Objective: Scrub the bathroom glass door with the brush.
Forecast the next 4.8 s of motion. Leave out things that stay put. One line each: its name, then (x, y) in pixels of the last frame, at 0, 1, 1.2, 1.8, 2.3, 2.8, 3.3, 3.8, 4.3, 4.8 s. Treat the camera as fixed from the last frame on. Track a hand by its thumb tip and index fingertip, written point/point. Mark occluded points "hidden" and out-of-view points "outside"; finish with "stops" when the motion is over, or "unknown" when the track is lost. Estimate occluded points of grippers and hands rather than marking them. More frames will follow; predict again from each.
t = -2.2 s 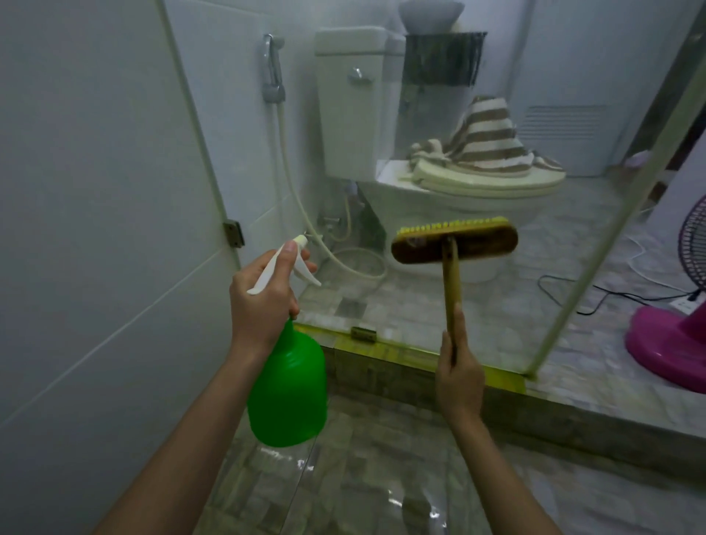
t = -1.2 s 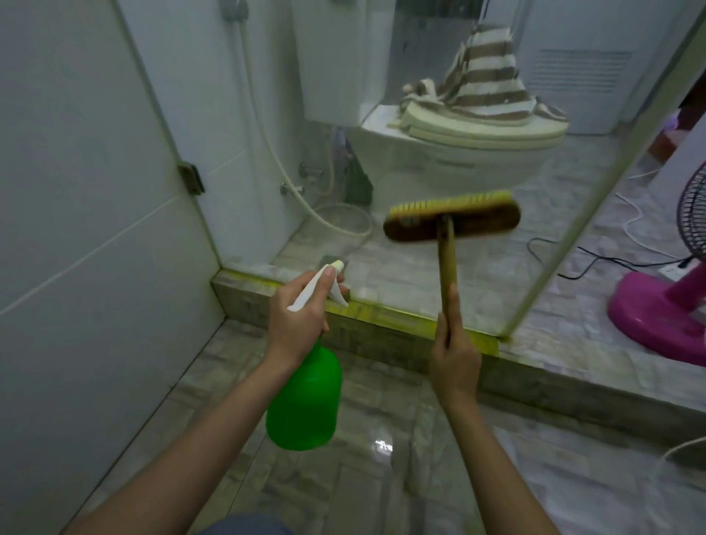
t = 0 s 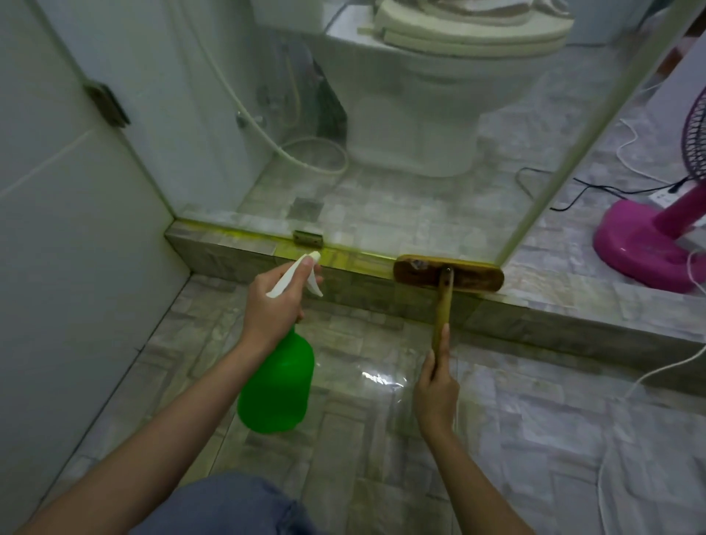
green spray bottle: (279, 370) (235, 370) (234, 371) (240, 375) (197, 380) (159, 380) (133, 377) (126, 376) (120, 374) (121, 381)
wooden scrub brush with yellow bristles: (447, 285) (375, 273) (436, 284) (409, 276) (358, 268) (332, 267) (267, 250) (223, 211) (175, 203) (174, 202)
left hand: (306, 256)/(319, 268) (263, 260)/(275, 267) (256, 260)/(273, 272) (261, 268)/(275, 271) (205, 266)/(220, 271) (153, 273)/(168, 271) (113, 275)/(131, 275) (98, 274)/(118, 275) (84, 281)/(104, 279) (84, 283)/(104, 281)
right hand: (431, 355)/(450, 328) (375, 284)/(363, 315) (428, 294)/(409, 322) (400, 283)/(385, 313) (352, 276)/(337, 305) (319, 275)/(301, 301) (254, 259)/(241, 286) (229, 245)/(251, 251) (185, 229)/(211, 234) (185, 228)/(212, 234)

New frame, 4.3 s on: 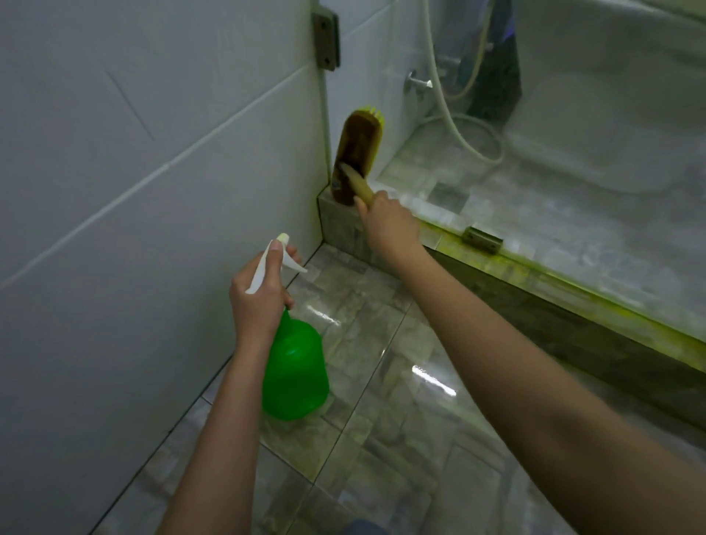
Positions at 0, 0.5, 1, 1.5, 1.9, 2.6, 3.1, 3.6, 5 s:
green spray bottle: (292, 354) (293, 363) (357, 383) (377, 378) (410, 396) (495, 396) (608, 370) (548, 302) hidden
wooden scrub brush with yellow bristles: (355, 168) (355, 167) (472, 217) (590, 141) outside outside outside outside hidden
left hand: (272, 240)/(296, 245) (275, 243)/(297, 247) (375, 260)/(389, 266) (397, 233)/(416, 241) (447, 246)/(464, 261) (575, 236)/(577, 270) outside (643, 29)/(683, 61) unknown
right hand: (358, 200)/(378, 210) (361, 199)/(379, 211) (472, 254)/(481, 269) (565, 195)/(540, 217) (676, 230)/(645, 266) outside/(688, 366) outside outside unknown

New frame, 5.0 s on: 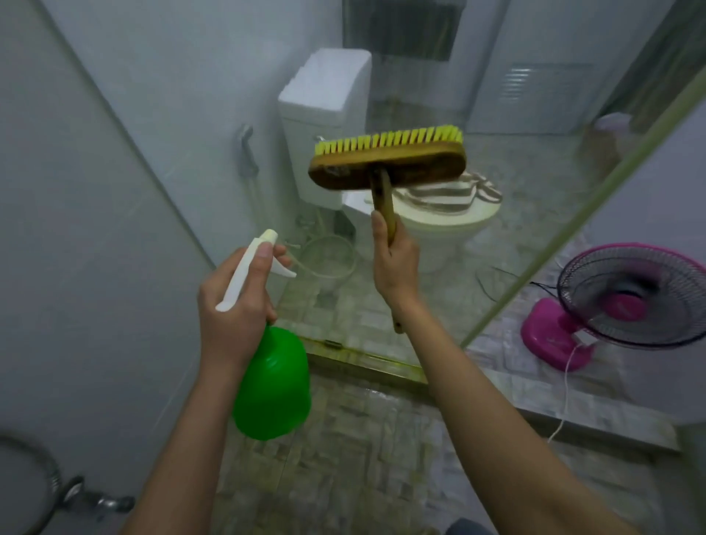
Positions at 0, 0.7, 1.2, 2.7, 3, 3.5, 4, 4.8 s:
green spray bottle: (272, 368) (216, 266) (209, 113) (440, 175) (455, 221) (467, 280) (404, 332) (210, 310)
wooden scrub brush with yellow bristles: (384, 172) (453, 11) (493, 23) (696, 47) outside (654, 67) (549, 212) (451, 120)
left hand: (259, 240)/(286, 245) (216, 3)/(258, 33) outside outside outside (478, 77)/(482, 27) (421, 132)/(398, 114) (211, 76)/(199, 27)
right hand: (377, 220)/(371, 233) (439, 79)/(430, 130) (476, 89)/(468, 137) (665, 101)/(623, 169) (651, 73)/(635, 127) (622, 139)/(626, 187) (553, 252)/(545, 291) (464, 170)/(470, 200)

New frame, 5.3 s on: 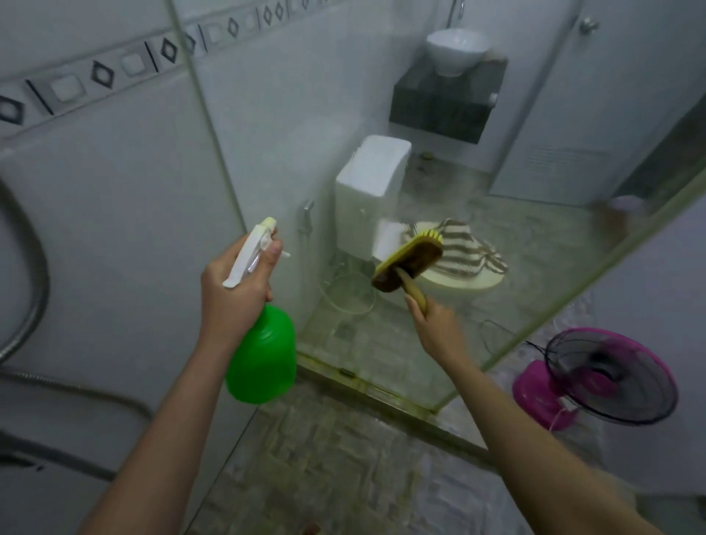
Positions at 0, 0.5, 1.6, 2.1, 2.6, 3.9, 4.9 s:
green spray bottle: (263, 340) (236, 320) (237, 290) (287, 263) (337, 244) (340, 248) (260, 301)
wooden scrub brush with yellow bristles: (406, 269) (372, 247) outside outside outside (622, 109) (432, 221)
left hand: (274, 242)/(271, 226) (244, 221)/(241, 207) (260, 164)/(258, 150) (319, 112)/(321, 98) (390, 71)/(397, 64) (388, 81)/(395, 72) (281, 185)/(281, 174)
right hand: (406, 295)/(415, 312) (368, 274)/(374, 293) (391, 25)/(380, 92) (537, 19)/(510, 82) outside (592, 149)/(567, 201) (427, 247)/(426, 275)

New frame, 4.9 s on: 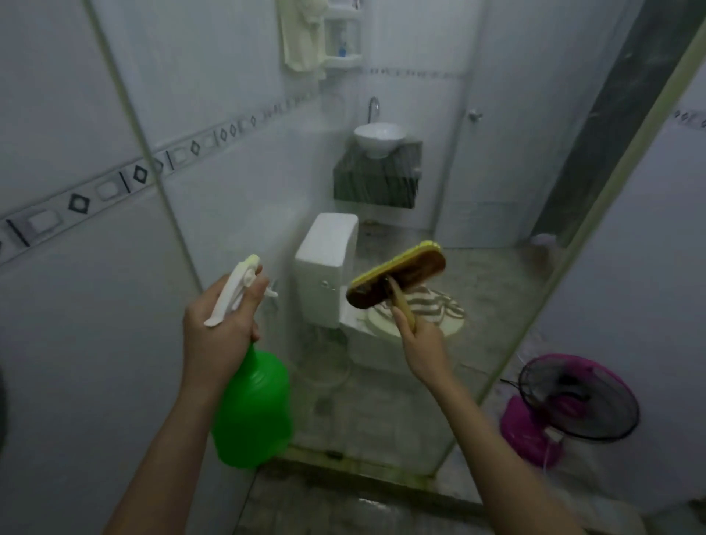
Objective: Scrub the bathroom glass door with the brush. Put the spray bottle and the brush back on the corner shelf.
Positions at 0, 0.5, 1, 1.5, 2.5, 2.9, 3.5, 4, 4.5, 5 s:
green spray bottle: (252, 392) (248, 449) (297, 436) (351, 439) hidden hidden hidden hidden hidden hidden
wooden scrub brush with yellow bristles: (395, 285) (364, 300) (434, 324) (386, 286) outside hidden hidden hidden hidden hidden
left hand: (261, 278)/(259, 267) (247, 348)/(246, 334) (304, 342)/(306, 331) (320, 351)/(313, 338) unknown
right hand: (395, 308)/(399, 334) (369, 326)/(379, 345) (437, 349)/(440, 373) (399, 316)/(411, 334) outside unknown

